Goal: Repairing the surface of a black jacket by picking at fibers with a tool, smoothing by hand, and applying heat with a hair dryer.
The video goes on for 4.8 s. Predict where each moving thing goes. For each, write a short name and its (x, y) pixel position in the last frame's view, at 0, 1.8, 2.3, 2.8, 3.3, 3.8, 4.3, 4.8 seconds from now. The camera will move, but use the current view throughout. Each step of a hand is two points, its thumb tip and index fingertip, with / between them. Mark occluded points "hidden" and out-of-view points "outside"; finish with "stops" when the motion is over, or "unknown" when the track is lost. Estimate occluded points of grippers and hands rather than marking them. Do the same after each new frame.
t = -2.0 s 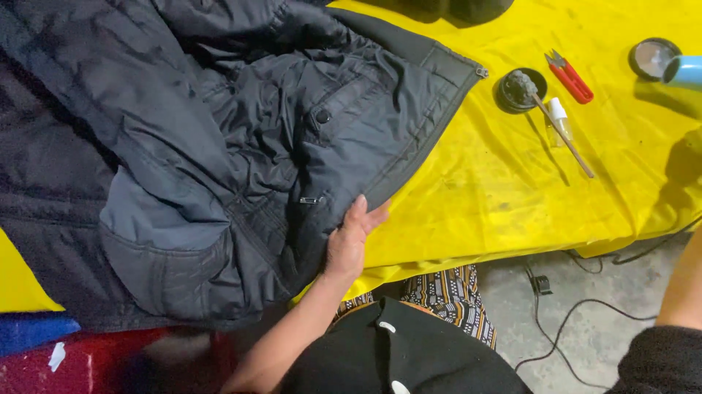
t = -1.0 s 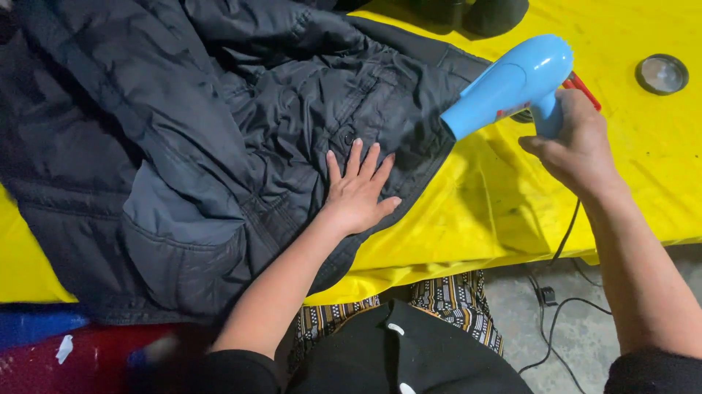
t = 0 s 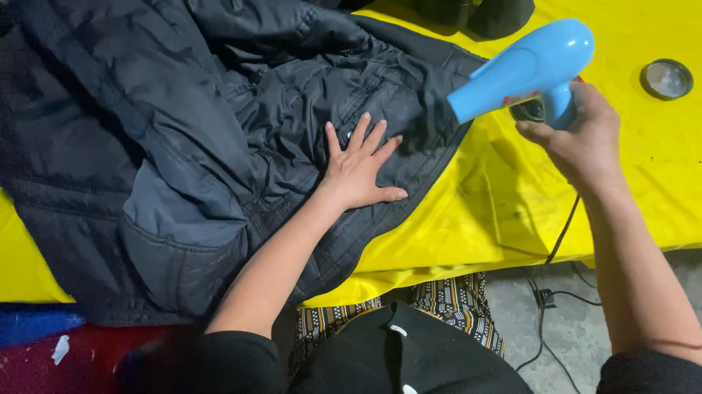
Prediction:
black padded jacket: (231, 142) (231, 142) (231, 142) (231, 142) (231, 142) (231, 142) (227, 141) (218, 132)
light blue hair dryer: (532, 68) hidden (692, 109) stops
left hand: (403, 194)/(396, 139) (367, 212)/(358, 170) (369, 214)/(360, 174) (370, 253)/(358, 196) (367, 250)/(353, 201) (353, 269)/(330, 212) (296, 289)/(297, 255) (330, 273)/(331, 249)

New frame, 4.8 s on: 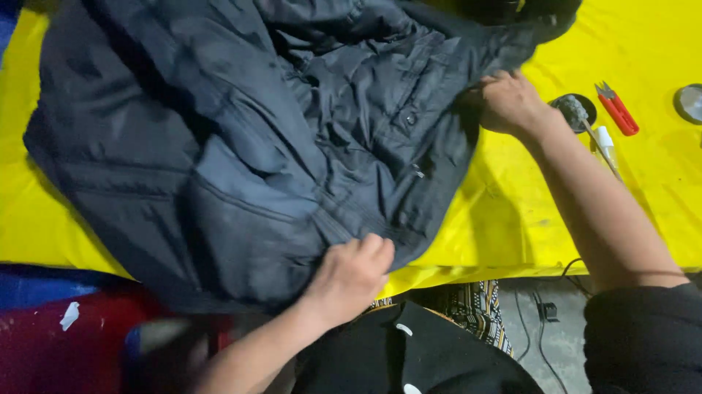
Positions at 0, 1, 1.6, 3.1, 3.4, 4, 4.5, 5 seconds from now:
black padded jacket: (291, 120) (277, 114) (282, 113) (322, 128) stops
wooden stick with gray swab tip: (598, 143) (598, 143) (598, 143) hidden hidden (620, 145) (524, 207) (504, 211)
left hand: (378, 273)/(385, 249) (382, 258)/(382, 236) (392, 220)/(383, 176) (376, 237)/(351, 164) (375, 237)/(350, 165) (397, 221)/(362, 168) (420, 236)/(389, 173) (415, 237)/(389, 174)
right hand: (486, 107)/(470, 95) (323, 75)/(320, 69) (382, 114)/(379, 71) (584, 128)/(586, 123) (608, 134)/(618, 109) (615, 128)/(621, 127) (476, 201)/(464, 186) (463, 210)/(454, 198)

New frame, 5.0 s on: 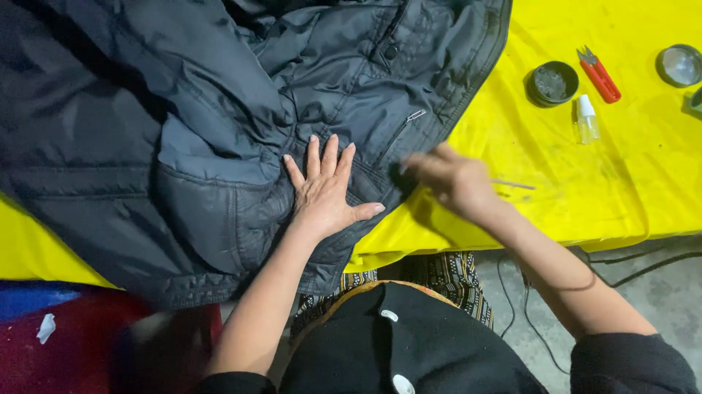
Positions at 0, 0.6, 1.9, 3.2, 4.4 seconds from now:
wooden stick with gray swab tip: (466, 176) (511, 121) (469, 106) (462, 163) (478, 170)
right hand: (426, 178)/(416, 167) (464, 108)/(459, 87) (422, 94)/(415, 76) (413, 154)/(407, 138) (424, 165)/(415, 149)

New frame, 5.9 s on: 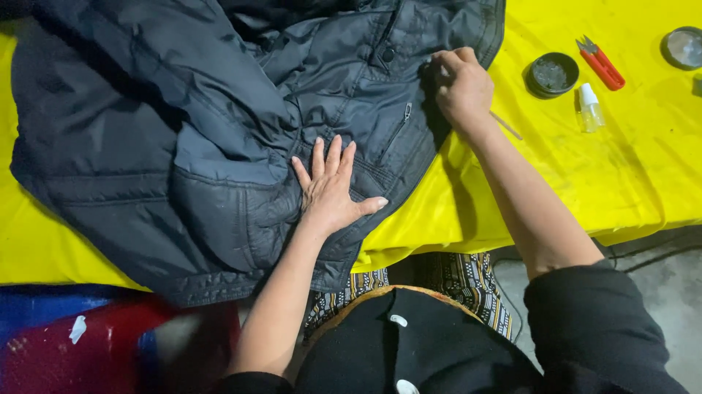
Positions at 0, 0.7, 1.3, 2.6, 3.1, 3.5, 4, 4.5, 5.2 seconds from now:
wooden stick with gray swab tip: (476, 101) (462, 99) (498, 109) (478, 97) (505, 105) (471, 104) (456, 142) (433, 151) (432, 108)
right hand: (443, 83)/(433, 62) (427, 92)/(415, 71) (464, 98)/(452, 76) (445, 89)/(432, 64) (473, 90)/(460, 69) (436, 91)/(425, 74) (414, 136)/(405, 122) (384, 152)/(376, 143) (391, 102)/(383, 90)

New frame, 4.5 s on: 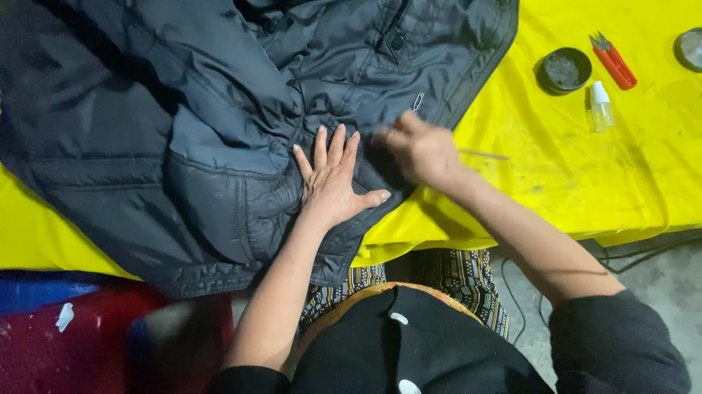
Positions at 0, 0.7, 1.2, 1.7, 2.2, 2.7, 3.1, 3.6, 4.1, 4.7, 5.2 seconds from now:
wooden stick with gray swab tip: (441, 148) (442, 103) (406, 104) (391, 124) (402, 110) (434, 75) (439, 82) (453, 91) (425, 90) (439, 102) (440, 163)
left hand: (384, 196)/(354, 135) (382, 197)/(353, 149) (386, 198)/(354, 151) (387, 196)/(354, 155) (385, 191)/(354, 150) (385, 193)/(355, 152) (387, 193)/(355, 153) (386, 192)/(358, 145) (388, 193)/(358, 148) stops
right hand: (391, 147)/(382, 138) (400, 96)/(392, 82) (368, 95)/(359, 84) (339, 129)/(344, 126) (360, 107)/(349, 96) (393, 62)/(384, 47) (395, 64)/(391, 56) (410, 69)/(405, 60) (381, 79)/(373, 69) (392, 94)/(389, 80) (393, 154)/(388, 141)

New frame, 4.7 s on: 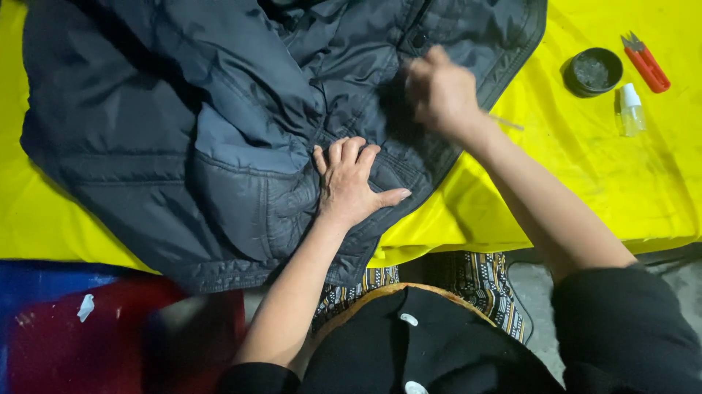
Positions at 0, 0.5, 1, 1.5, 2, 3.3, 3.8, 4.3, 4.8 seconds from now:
wooden stick with gray swab tip: (463, 104) (463, 166) (474, 186) (484, 191) (471, 211) (514, 163) (585, 120) (646, 103) (640, 89)
left hand: (407, 195)/(377, 152) (408, 198)/(375, 152) (403, 185)/(373, 150) (419, 251)/(425, 222) (404, 228)/(406, 204) (398, 182)/(418, 171) (401, 186)/(425, 177) (413, 190)/(426, 195) (411, 190)/(430, 191)
right hand: (415, 96)/(412, 81) (415, 156)/(411, 143) (428, 178)/(419, 165) (463, 161)/(459, 149) (456, 176)/(459, 164) (472, 142)/(469, 124) (547, 94)/(539, 73) (615, 79)/(616, 64) (639, 103)/(658, 100)

